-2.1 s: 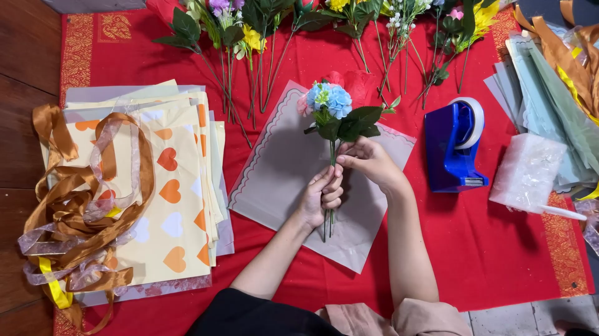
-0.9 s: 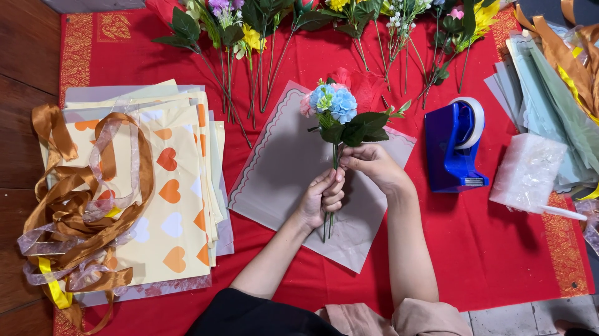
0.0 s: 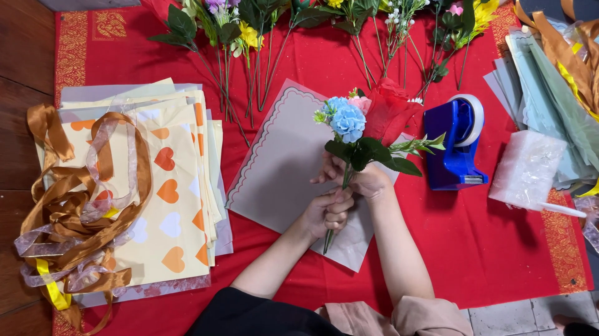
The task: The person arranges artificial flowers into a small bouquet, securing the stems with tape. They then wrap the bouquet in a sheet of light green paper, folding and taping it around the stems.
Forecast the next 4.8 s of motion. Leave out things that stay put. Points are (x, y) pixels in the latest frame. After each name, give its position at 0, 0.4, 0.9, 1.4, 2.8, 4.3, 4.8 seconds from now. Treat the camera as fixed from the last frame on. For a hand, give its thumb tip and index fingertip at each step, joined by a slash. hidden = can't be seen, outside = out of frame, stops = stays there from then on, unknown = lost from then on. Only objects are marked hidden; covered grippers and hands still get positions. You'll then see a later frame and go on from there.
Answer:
small artificial bouquet with red roses and blue and pink flowers: (359, 147) (357, 145) (346, 134) (338, 124) (336, 120) (340, 120) (351, 128)
left hand: (342, 190)/(337, 197) (340, 188)/(336, 195) (332, 177)/(331, 183) (329, 164)/(333, 170) (330, 158)/(339, 164) (333, 165)/(341, 163) (332, 172)/(333, 179)
right hand: (341, 177)/(322, 155) (341, 169)/(332, 154) (339, 159)/(337, 142) (336, 151)/(339, 138) (364, 132)/(361, 131) (331, 145)/(332, 160) (344, 151)/(321, 153)

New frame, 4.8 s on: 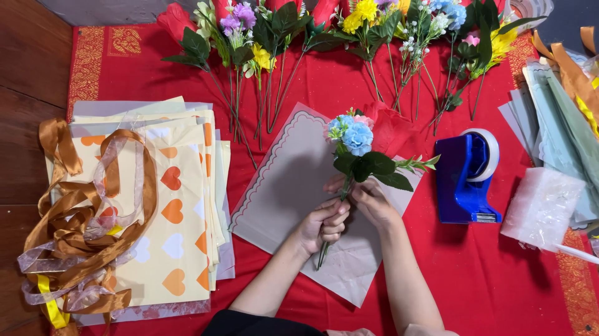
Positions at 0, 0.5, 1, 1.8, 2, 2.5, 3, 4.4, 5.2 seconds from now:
small artificial bouquet with red roses and blue and pink flowers: (361, 161) (355, 154) (358, 156) (358, 158) (360, 155) (370, 155) (381, 159) (345, 146) (341, 145)
left hand: (340, 203)/(340, 210) (337, 200)/(335, 205) (340, 200)/(340, 206) (341, 200)/(344, 207) (344, 199)/(352, 205) (352, 206)/(358, 210) (349, 201)/(357, 215) (341, 194)/(352, 201) (340, 193)/(346, 203)
right hand: (354, 187)/(330, 185) (341, 188)/(334, 185) (342, 188)/(341, 185) (345, 193)/(337, 188) (350, 183)/(345, 180) (357, 183)/(350, 182) (362, 190)/(356, 191) (340, 178)/(348, 178) (337, 177)/(343, 178)

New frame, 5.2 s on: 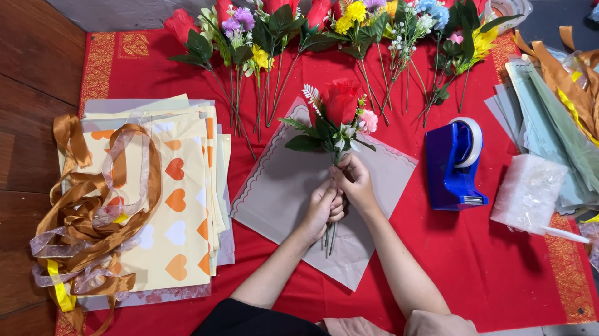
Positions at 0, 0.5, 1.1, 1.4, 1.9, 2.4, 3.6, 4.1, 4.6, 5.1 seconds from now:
small artificial bouquet with red roses and blue and pink flowers: (336, 136) (336, 136) (336, 135) (337, 136) (337, 136) (336, 135) (334, 133) (346, 135) (349, 143) (350, 143)
left hand: (335, 181)/(342, 191) (335, 180)/(340, 190) (334, 177)/(342, 188) (335, 179)/(342, 189) (335, 178)/(342, 189) (333, 180)/(340, 194) (331, 177)/(338, 187) (334, 180)/(345, 191) (341, 185)/(346, 201) (342, 187)/(347, 202)
right hand: (333, 167)/(339, 168) (333, 166)/(336, 170) (335, 165)/(337, 169) (336, 164)/(337, 170) (336, 164)/(336, 169) (349, 158)/(337, 170) (332, 162)/(329, 169) (344, 161)/(340, 160) (349, 172)/(336, 168) (346, 175)/(336, 173)

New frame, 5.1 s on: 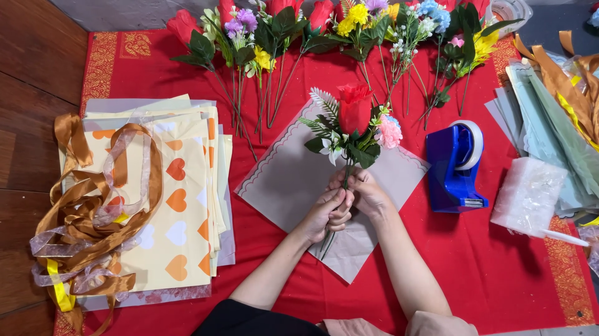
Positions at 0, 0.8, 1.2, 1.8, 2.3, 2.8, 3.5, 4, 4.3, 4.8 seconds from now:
small artificial bouquet with red roses and blue and pink flowers: (352, 145) (354, 143) (341, 141) stops
right hand: (347, 176)/(337, 174) (345, 169)/(339, 177) (345, 170)/(333, 170) (342, 172)/(332, 173) (337, 171)/(330, 171) stops

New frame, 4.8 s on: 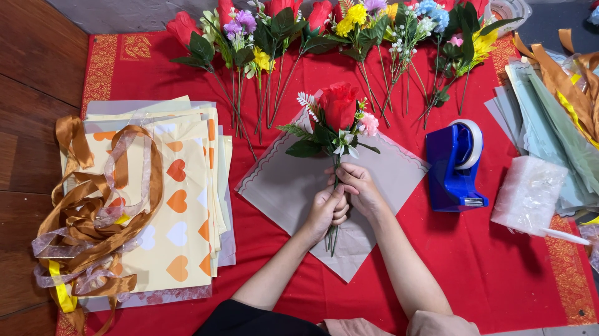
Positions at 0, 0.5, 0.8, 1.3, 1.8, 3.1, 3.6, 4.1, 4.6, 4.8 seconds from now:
small artificial bouquet with red roses and blue and pink flowers: (337, 139) (363, 135) (367, 131) (361, 128) (338, 120) (351, 116) (350, 117) (350, 117) (347, 115) (345, 115)
right hand: (337, 168)/(330, 169) (355, 163)/(344, 160) (361, 161)/(350, 157) (357, 162)/(346, 157) (335, 177)/(329, 167) (345, 166)/(339, 160) (345, 168)/(340, 164) (344, 168)/(339, 166) (343, 168)/(336, 161) (343, 168)/(336, 160)

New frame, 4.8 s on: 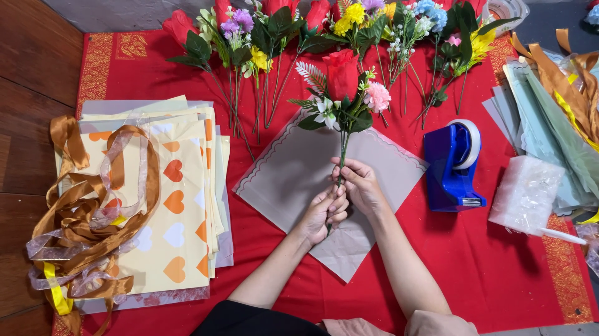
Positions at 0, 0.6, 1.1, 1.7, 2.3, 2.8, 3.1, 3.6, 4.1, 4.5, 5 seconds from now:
left hand: (338, 186)/(340, 193) (333, 181)/(335, 187) (336, 183)/(344, 188) (333, 183)/(345, 193) (336, 184)/(348, 189) (342, 189)/(353, 195) (342, 188)/(353, 195) (344, 189)/(353, 195) (341, 185)/(352, 193) (341, 185)/(350, 197) (352, 195)/(362, 213)
right hand: (341, 168)/(334, 160) (332, 173)/(329, 160) (334, 171)/(332, 161) (333, 174)/(331, 163) (336, 172)/(333, 163) (337, 170)/(336, 162) (336, 171)/(333, 163) (341, 168)/(333, 161) (340, 166)/(334, 159) (340, 167)/(334, 160) (347, 179)/(348, 165)

